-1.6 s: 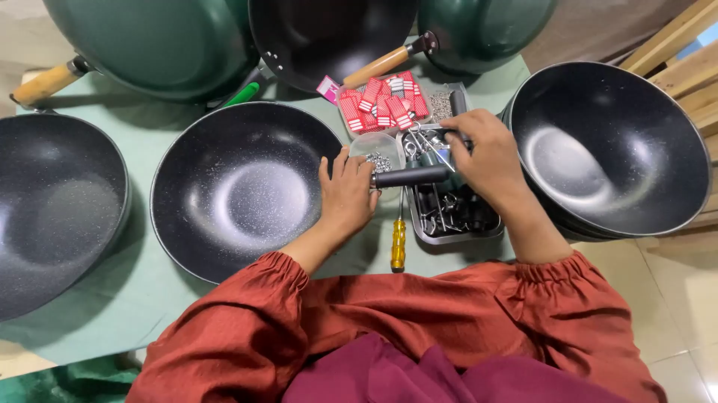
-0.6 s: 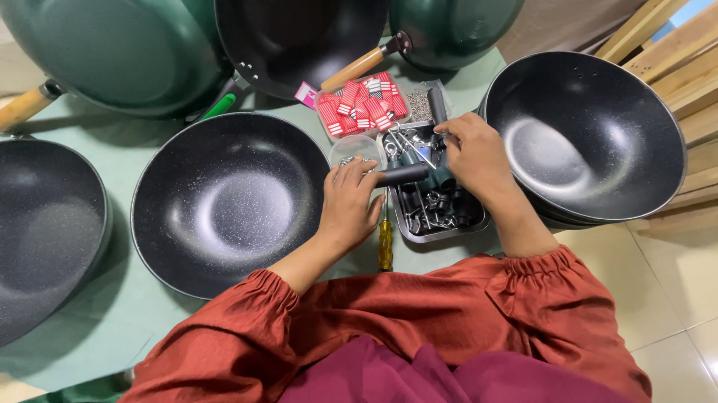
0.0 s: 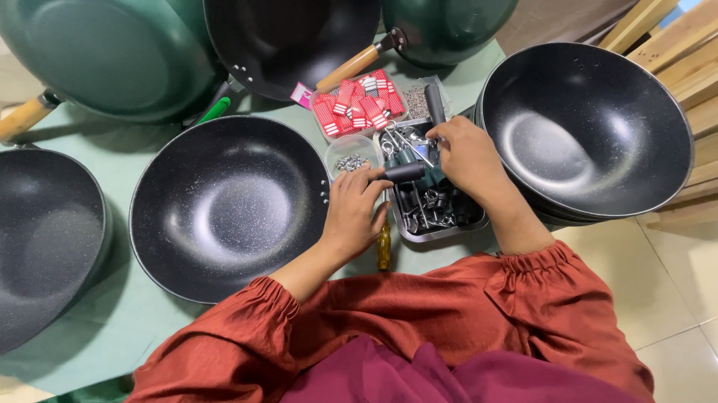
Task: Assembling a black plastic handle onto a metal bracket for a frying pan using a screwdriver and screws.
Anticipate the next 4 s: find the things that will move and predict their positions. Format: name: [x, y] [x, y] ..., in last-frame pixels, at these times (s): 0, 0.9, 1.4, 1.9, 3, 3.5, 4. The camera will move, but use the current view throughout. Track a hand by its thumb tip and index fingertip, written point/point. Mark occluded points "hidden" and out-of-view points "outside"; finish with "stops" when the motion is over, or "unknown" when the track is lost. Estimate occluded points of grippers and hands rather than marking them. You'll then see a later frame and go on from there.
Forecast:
long metal eye bolt: [415, 150] [417, 108] [418, 81] [293, 93] [276, 188] [251, 196] [272, 144]
dark green handle end cap: hidden hidden [439, 141] [301, 178] [222, 225] [155, 219] [174, 229]
left hand: [386, 204]/[389, 187] [350, 178]/[349, 160] [341, 170]/[341, 153] [312, 176]/[319, 171] [247, 217]/[254, 217] [180, 197]/[179, 193] [197, 200]/[160, 155]
right hand: [442, 143]/[431, 137] [430, 165]/[428, 160] [437, 120]/[432, 109] [299, 153]/[294, 145] [301, 175]/[291, 165] [308, 187]/[298, 194] [293, 188]/[287, 194]

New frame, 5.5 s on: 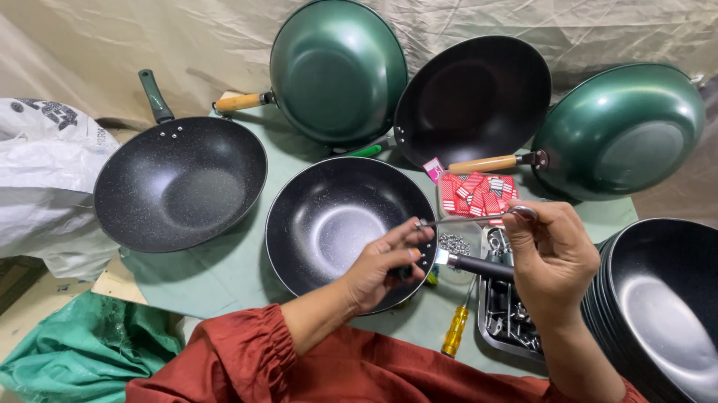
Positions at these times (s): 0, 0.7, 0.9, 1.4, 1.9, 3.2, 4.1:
long metal eye bolt: [477, 218] [399, 227] [409, 222] [393, 233] [407, 210] [380, 226] [394, 199]
dark green handle end cap: [402, 270] [369, 244] [374, 248] [357, 233] [363, 232] [339, 189] [396, 232]
left hand: [418, 255]/[418, 221] [399, 237]/[405, 194] [403, 243]/[408, 198] [383, 215]/[388, 188] [392, 216]/[396, 205] [322, 171]/[340, 161] [416, 240]/[416, 218]
right hand: [509, 218]/[516, 208] [390, 262]/[387, 259] [396, 252]/[391, 249] [400, 251]/[394, 244] [402, 244]/[397, 237] [416, 256]/[408, 250] [410, 257]/[402, 249]

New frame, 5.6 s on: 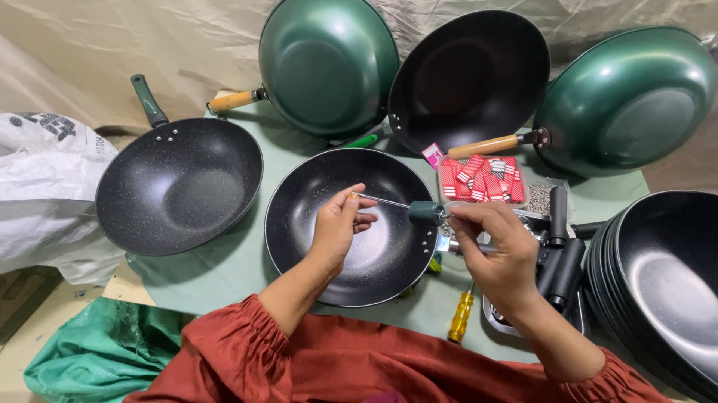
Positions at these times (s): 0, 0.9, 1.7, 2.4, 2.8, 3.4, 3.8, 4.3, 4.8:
black speckled frying pan: [351, 227] [351, 227] [351, 227] [351, 227] [342, 220] [331, 216] [333, 219] stops
black plastic handle: [504, 255] [504, 255] [505, 256] [506, 256] [491, 251] [476, 223] [479, 238] [477, 263] [476, 264]
long metal eye bolt: [393, 203] [386, 206] [451, 238] [552, 236] [561, 238] [547, 243] [540, 255] hidden hidden
dark green handle end cap: [425, 213] [414, 230] [479, 248] [572, 265] [592, 267] [587, 271] [574, 272] [522, 274] [524, 275]
left hand: [352, 196]/[362, 186] [362, 190]/[370, 172] [434, 236]/[445, 223] [484, 262]/[482, 226] [444, 253]/[449, 237] [434, 231]/[434, 218] [437, 242]/[437, 229] [434, 264]/[437, 249] [432, 262]/[434, 249]
right hand: [452, 219]/[451, 211] [428, 237]/[422, 228] [496, 252]/[484, 243] [588, 281]/[573, 270] [617, 284]/[599, 273] [618, 286]/[599, 277] [612, 286]/[591, 278] [543, 282]/[533, 278] [525, 291]/[526, 265]

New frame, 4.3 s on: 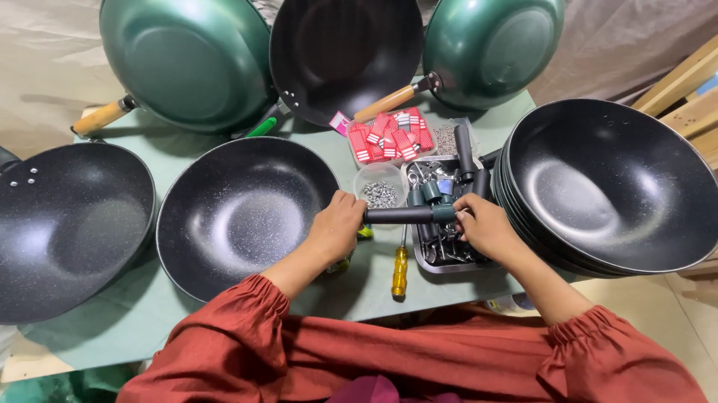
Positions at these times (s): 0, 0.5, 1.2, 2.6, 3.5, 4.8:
right hand: [462, 215]/[453, 214] [447, 228]/[442, 204] [436, 228]/[438, 199] [437, 219]/[439, 203] stops

